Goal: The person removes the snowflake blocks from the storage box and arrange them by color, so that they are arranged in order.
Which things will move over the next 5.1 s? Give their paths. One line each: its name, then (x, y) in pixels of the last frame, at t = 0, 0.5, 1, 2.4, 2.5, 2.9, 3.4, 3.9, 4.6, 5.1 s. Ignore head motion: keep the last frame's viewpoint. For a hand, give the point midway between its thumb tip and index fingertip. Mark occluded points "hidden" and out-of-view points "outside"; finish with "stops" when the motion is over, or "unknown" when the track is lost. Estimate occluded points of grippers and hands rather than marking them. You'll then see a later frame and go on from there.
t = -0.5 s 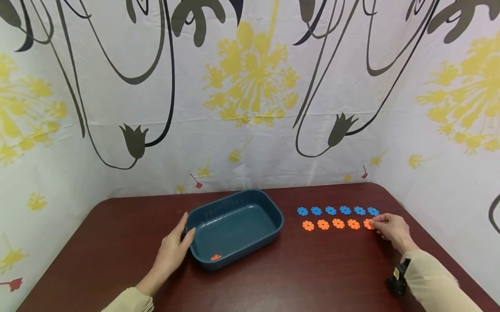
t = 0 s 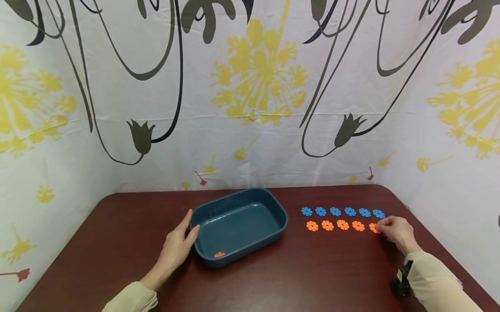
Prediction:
right hand: (383, 228) (378, 221) (332, 202) (270, 202) (270, 201) (278, 198) (275, 203) (264, 223) (263, 236) (258, 240)

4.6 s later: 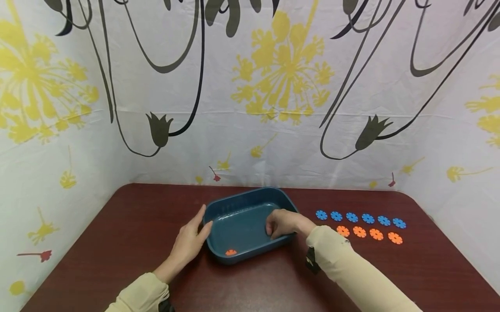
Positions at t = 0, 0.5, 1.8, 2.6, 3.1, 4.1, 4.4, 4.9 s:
right hand: (276, 237) (270, 241) (239, 253) (234, 254) stops

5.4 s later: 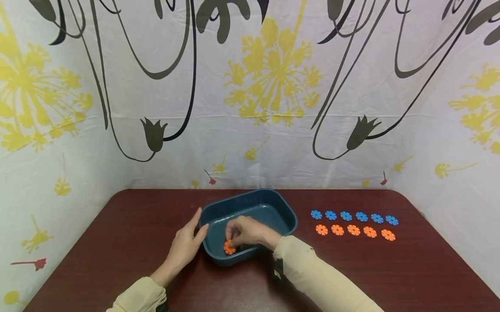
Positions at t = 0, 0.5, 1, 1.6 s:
orange snowflake block: (230, 248) (244, 230) (271, 215) (328, 210)
right hand: (234, 245) (249, 228) (278, 213) (332, 207)

